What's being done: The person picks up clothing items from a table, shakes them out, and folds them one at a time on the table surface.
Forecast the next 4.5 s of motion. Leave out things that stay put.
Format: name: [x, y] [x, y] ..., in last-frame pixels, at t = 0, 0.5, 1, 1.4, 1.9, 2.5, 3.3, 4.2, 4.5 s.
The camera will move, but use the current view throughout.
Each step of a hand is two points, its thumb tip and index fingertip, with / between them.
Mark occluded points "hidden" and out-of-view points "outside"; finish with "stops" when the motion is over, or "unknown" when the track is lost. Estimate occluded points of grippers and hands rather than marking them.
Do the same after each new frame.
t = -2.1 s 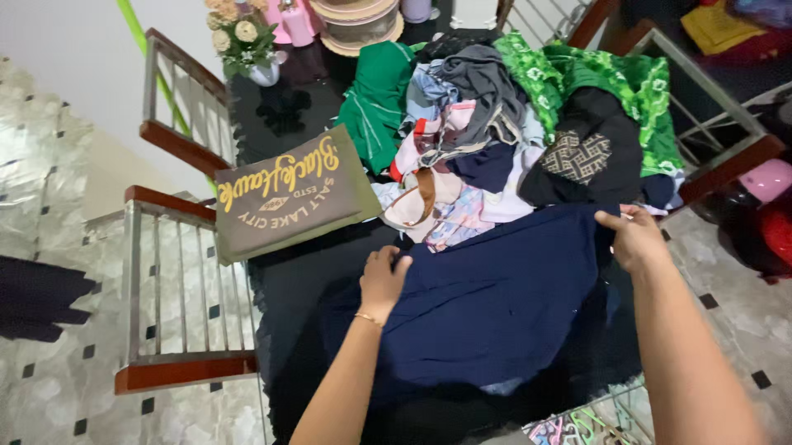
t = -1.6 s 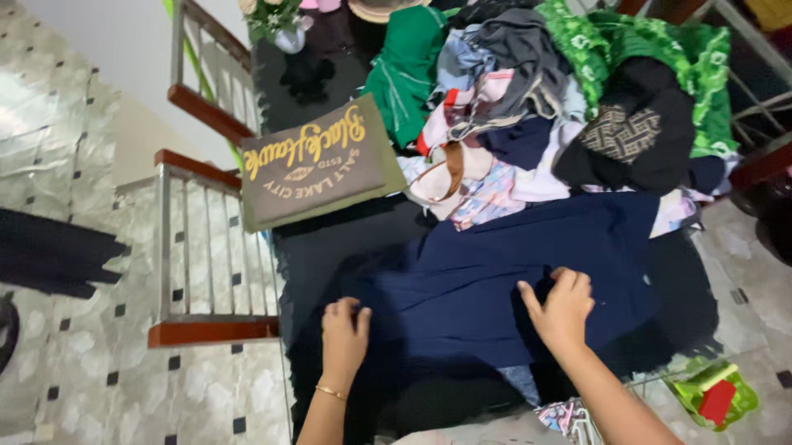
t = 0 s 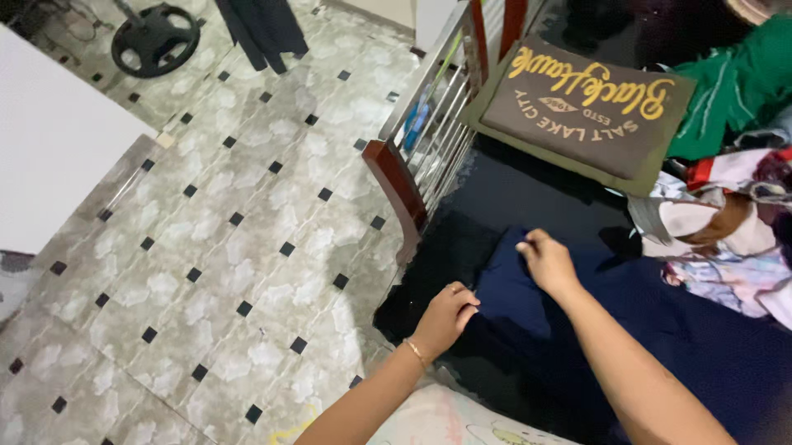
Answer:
navy blue garment: [643, 340] [647, 334] [651, 355] [646, 345] [633, 334] [634, 340] [624, 336] [605, 322] [579, 310]
left hand: [476, 308]/[475, 302] [477, 317]/[467, 300] [473, 306]/[477, 303] [462, 311]/[464, 311] [464, 332]/[470, 322] [461, 304]/[459, 295] [439, 279]/[441, 290] [431, 205]/[453, 202] [371, 215]/[361, 189]
right hand: [518, 243]/[527, 235] [524, 230]/[532, 222] [569, 304]/[577, 293] [605, 249]/[604, 259] [602, 315]/[601, 302] [537, 218]/[536, 215] [529, 196]/[518, 186] [467, 214]/[463, 215] [467, 195]/[462, 181]

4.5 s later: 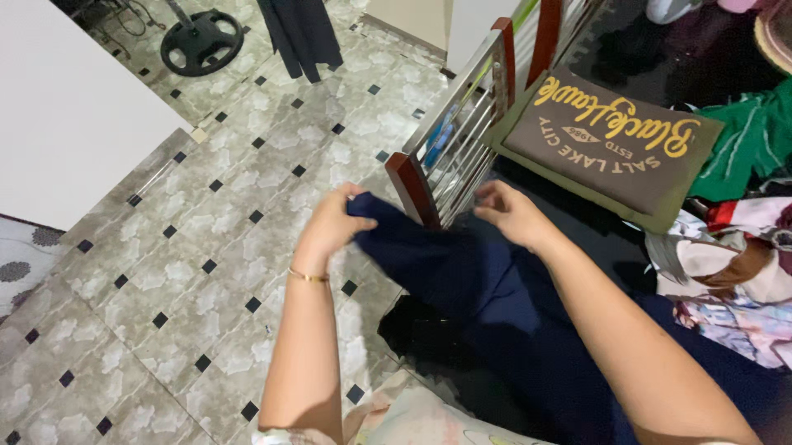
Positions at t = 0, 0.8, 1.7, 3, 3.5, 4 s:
navy blue garment: [575, 340] [581, 331] [598, 338] [628, 386] [689, 444] [641, 421]
left hand: [380, 221]/[374, 196] [339, 191]/[320, 193] [346, 186]/[337, 145] [343, 191]/[324, 193] [582, 362]/[564, 321] [453, 350]/[458, 344]
right hand: [476, 214]/[472, 200] [475, 277]/[479, 261] [576, 342]/[603, 315] [644, 387]/[665, 371] [730, 405]/[637, 392] [644, 416]/[649, 415]

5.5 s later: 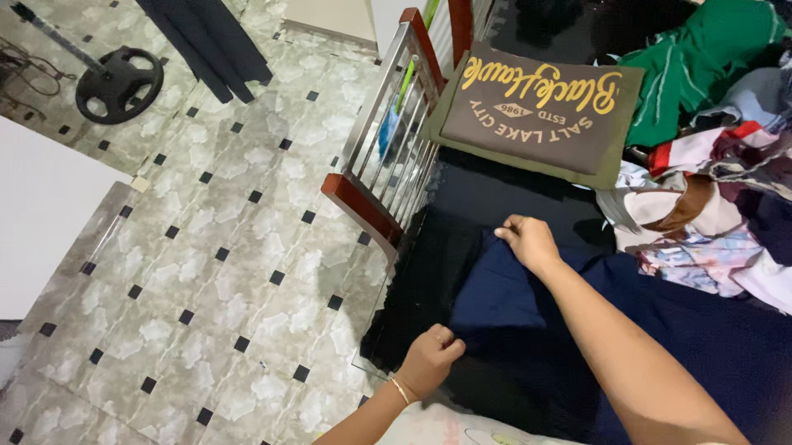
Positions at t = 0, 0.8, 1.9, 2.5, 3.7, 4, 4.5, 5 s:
navy blue garment: [631, 346] [650, 360] [636, 355] [639, 359] [650, 357] [635, 354] [601, 354] [608, 351]
left hand: [452, 352]/[459, 349] [466, 345]/[474, 333] [451, 344]/[457, 335] [468, 373]/[460, 364] [510, 328]/[518, 286] [468, 290]/[445, 271] [447, 267]/[425, 250] [581, 270]/[578, 261]
right hand: [498, 232]/[506, 230] [593, 372]/[629, 354] [581, 377]/[606, 374] [619, 431]/[625, 411] [599, 387]/[652, 400] [682, 393]/[701, 400] [760, 367]/[773, 373] outside

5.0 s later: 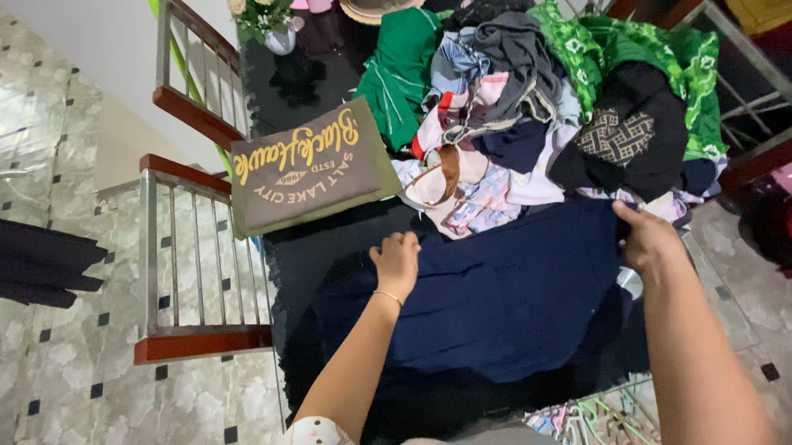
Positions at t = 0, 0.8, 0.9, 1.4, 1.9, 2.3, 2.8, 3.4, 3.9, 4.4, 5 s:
navy blue garment: [483, 297] [439, 312] [437, 317] [468, 311] [482, 307] [477, 322] [472, 318] [393, 358] [410, 319] [405, 323] [401, 317]
left hand: [423, 252]/[419, 246] [292, 348]/[290, 334] [298, 340]/[282, 322] [375, 318]/[354, 289] [396, 288]/[385, 267] [405, 276]/[393, 266] [387, 287]/[370, 272] [309, 344]/[314, 330] [365, 278]/[341, 269] [345, 310]/[321, 307] [344, 332]/[342, 337]
right hand: [615, 201]/[609, 201] [421, 366]/[414, 328] [426, 345]/[418, 319] [456, 336]/[460, 307] [387, 381]/[384, 347] [389, 404]/[390, 393] [392, 421]/[407, 365] [454, 374]/[443, 374] [450, 301]/[449, 289] [437, 356]/[444, 356] [473, 343]/[479, 342]

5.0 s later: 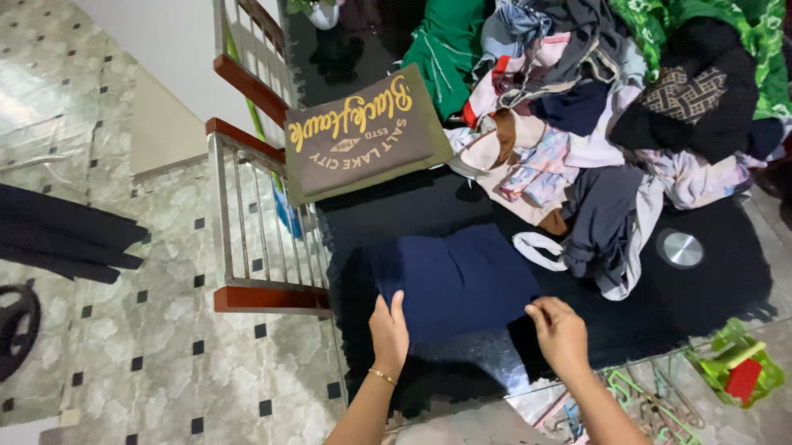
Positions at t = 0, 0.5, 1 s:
navy blue garment: [455, 284] [435, 300] [435, 299]
left hand: [400, 298]/[394, 304] [377, 287]/[351, 286] [357, 266]/[358, 279]
right hand: [531, 309]/[536, 309] [499, 287]/[504, 281] [491, 232]/[499, 237]

